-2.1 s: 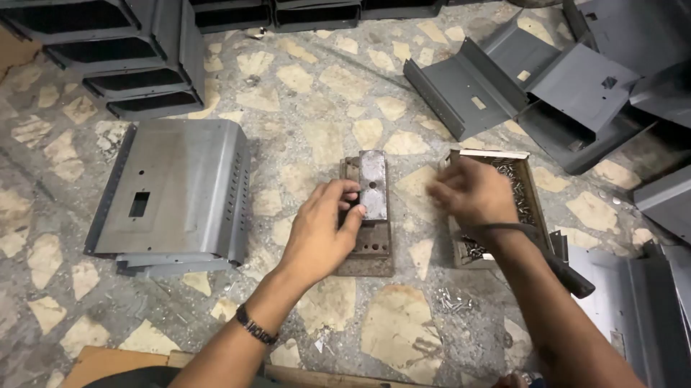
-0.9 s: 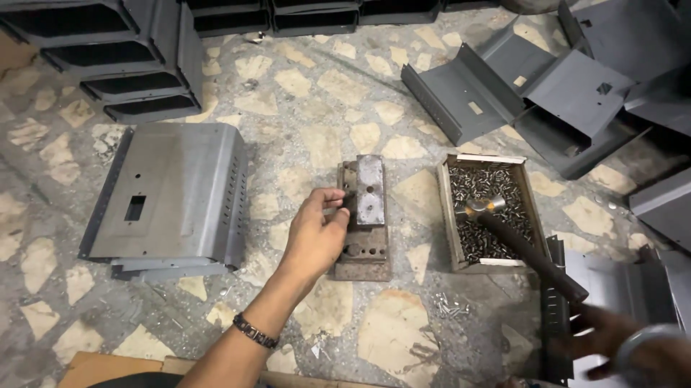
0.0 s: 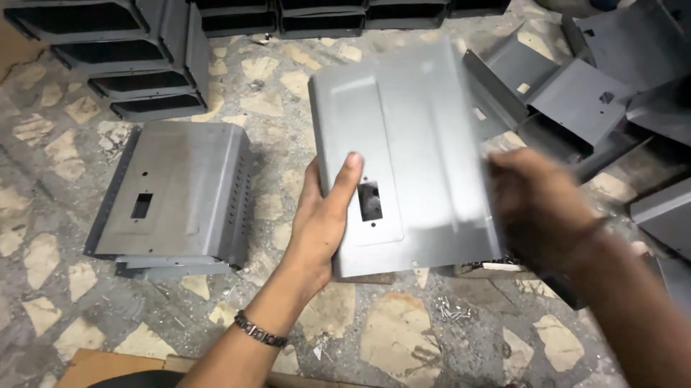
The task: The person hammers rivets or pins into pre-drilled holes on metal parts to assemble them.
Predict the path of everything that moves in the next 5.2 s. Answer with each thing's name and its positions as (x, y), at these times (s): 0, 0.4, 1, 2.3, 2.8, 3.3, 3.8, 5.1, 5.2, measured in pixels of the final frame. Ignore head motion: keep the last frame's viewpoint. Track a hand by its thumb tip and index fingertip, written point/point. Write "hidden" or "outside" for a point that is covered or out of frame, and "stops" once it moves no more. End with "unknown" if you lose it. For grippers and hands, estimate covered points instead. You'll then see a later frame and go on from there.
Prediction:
hammer with dark handle: (564, 289) (564, 289) (564, 289) (429, 176) (503, 148) (520, 152) (521, 140) (516, 242) (516, 242)
gray sheet-metal cover: (402, 162) (389, 202) (391, 203) (394, 205) (390, 203) (390, 206) (389, 206) (349, 134) (337, 131)
left hand: (355, 161)/(335, 154) (354, 186)/(342, 185) (355, 186)/(339, 186) (353, 185)/(340, 186) (353, 184)/(344, 184) (353, 186)/(345, 182) (352, 186)/(345, 183) (293, 149)/(333, 166) (285, 149)/(316, 177)
right hand: (486, 150)/(461, 179) (428, 193)/(437, 221) (426, 193)/(439, 216) (422, 218)/(446, 224) (444, 197)/(456, 195) (463, 198)/(473, 196) (451, 190)/(462, 204) (479, 242)/(471, 236) (485, 238)/(478, 231)

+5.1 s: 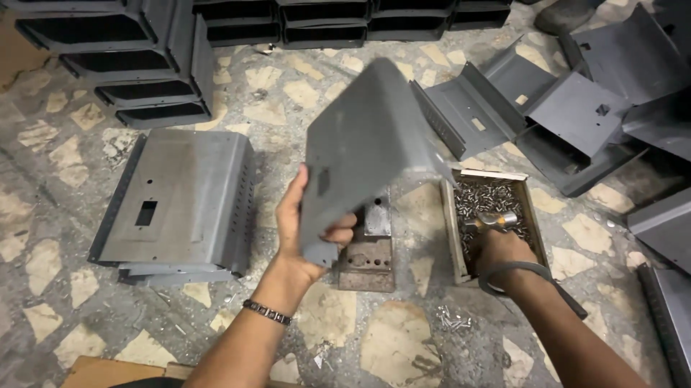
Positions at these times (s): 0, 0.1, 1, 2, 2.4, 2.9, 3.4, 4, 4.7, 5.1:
hammer with dark handle: (524, 255) (524, 255) (524, 255) (524, 255) (524, 255) (524, 255) (524, 255) (524, 255) (512, 238) (447, 163)
gray sheet-metal cover: (362, 156) (349, 151) (337, 152) (345, 156) (350, 155) (385, 177) (392, 192) (389, 191) (397, 192) (396, 191)
left hand: (301, 165)/(340, 181) (293, 165)/(323, 193) (282, 167)/(313, 182) (288, 167)/(319, 182) (297, 167)/(323, 181) (338, 177)/(354, 179) (361, 192)/(334, 184) (360, 193)/(334, 184) (354, 190)/(348, 196) (353, 190)/(340, 197)
right hand: (483, 256)/(474, 249) (489, 252)/(481, 245) (389, 224)/(394, 215) (377, 221)/(386, 209) (374, 227)/(375, 218) (482, 156)/(442, 194) (435, 195)/(433, 209) (431, 195)/(439, 210) (498, 243)/(515, 241) (434, 201)/(451, 205)

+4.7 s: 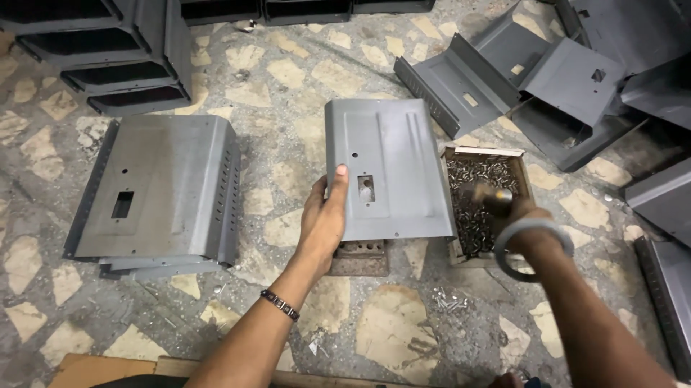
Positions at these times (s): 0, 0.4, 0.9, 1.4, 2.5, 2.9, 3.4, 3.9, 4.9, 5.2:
hammer with dark handle: (507, 213) (436, 134) (559, 107) (502, 234) (388, 231) (510, 171) (509, 209) (533, 233) stops
gray sheet-metal cover: (387, 169) (385, 169) (384, 171) (384, 171) (386, 173) (387, 182) (96, 70) (108, 179) (117, 176) (117, 176)
left hand: (341, 169)/(336, 176) (340, 169)/(328, 177) (339, 170)/(330, 178) (340, 170)/(329, 177) (343, 173)/(340, 176) (350, 180)/(361, 193) (219, 93)/(159, 51) (192, 196)/(172, 166) (388, 205)/(385, 173) (377, 187)/(375, 177)
right hand: (493, 220)/(511, 217) (425, 177)/(444, 181) (468, 144)/(475, 187) (580, 135)/(559, 203) (427, 232)/(435, 205) (495, 185)/(516, 208) (488, 215)/(476, 196) (463, 238)/(454, 227) (400, 179)/(402, 178) (394, 178)/(395, 180)

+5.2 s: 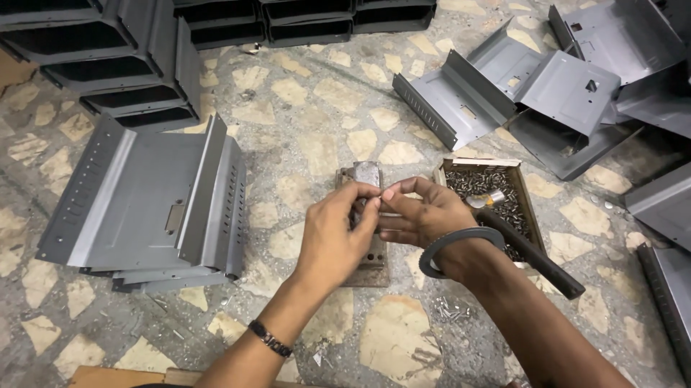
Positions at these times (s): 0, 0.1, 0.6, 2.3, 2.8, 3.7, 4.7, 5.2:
hammer with dark handle: (518, 239) (518, 239) (518, 239) (518, 239) (518, 239) (518, 239) (411, 182) (528, 126)
gray sheet-metal cover: (667, 300) (667, 300) (667, 300) hidden (367, 212) (365, 222) stops
left hand: (374, 201)/(372, 192) (364, 199)/(361, 193) (356, 219)/(363, 210) (380, 162)/(386, 144) (342, 193)/(326, 194) (341, 204)/(327, 210) (336, 195)/(333, 204) (339, 194)/(329, 206)
right hand: (390, 192)/(391, 194) (402, 186)/(402, 192) (467, 224)/(467, 224) unknown

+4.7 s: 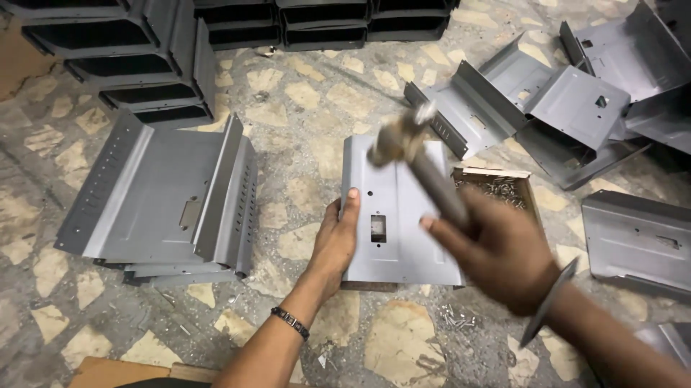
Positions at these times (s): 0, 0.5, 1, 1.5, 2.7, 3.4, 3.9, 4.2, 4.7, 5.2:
hammer with dark handle: (434, 181) (567, 127) (611, 177) (513, 182) (519, 249) (519, 249) (519, 249) (519, 249) (519, 249) (508, 212)
gray sheet-metal cover: (402, 211) (404, 210) (402, 210) (400, 207) (302, 138) (374, 156) (397, 185) stops
left hand: (354, 191)/(348, 201) (356, 191)/(344, 202) (355, 190)/(348, 201) (370, 196)/(362, 214) (263, 168)/(307, 190) (322, 164)/(346, 176) (361, 185)/(342, 179) stops
right hand: (428, 222)/(451, 236) (484, 179)/(487, 203) (514, 177)/(509, 187) (508, 200)/(527, 218) (421, 203)/(415, 198) (485, 161)/(444, 178) (434, 195)/(437, 200) (434, 196)/(437, 201) (435, 196)/(442, 204) (507, 232)/(522, 232)

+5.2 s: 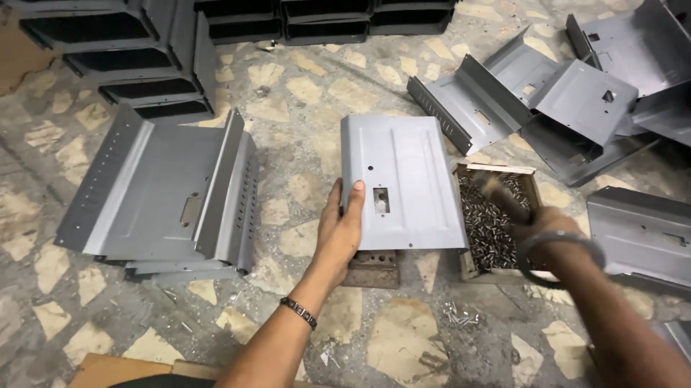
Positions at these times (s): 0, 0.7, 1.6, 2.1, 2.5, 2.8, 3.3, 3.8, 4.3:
hammer with dark handle: (513, 210) (533, 119) (436, 237) (507, 220) (505, 224) (504, 227) (501, 233) stops
gray sheet-metal cover: (399, 183) (402, 183) (403, 181) (398, 190) (424, 141) (302, 83) (153, 169) (159, 177) (150, 177)
left hand: (360, 185)/(344, 181) (357, 184)/(343, 181) (357, 185)/(344, 182) (370, 195)/(367, 206) (319, 148)/(381, 133) (222, 93)/(252, 74) (64, 179)/(97, 179) (43, 208)/(63, 235) (251, 159)/(240, 113)
right hand: (512, 230)/(526, 230) (483, 207)/(490, 229) (441, 259)/(459, 269) (505, 234)/(527, 236) (490, 140)/(454, 152) (422, 93)/(408, 99) (483, 165)/(472, 176) (462, 239)/(461, 241) (478, 255)/(465, 247)

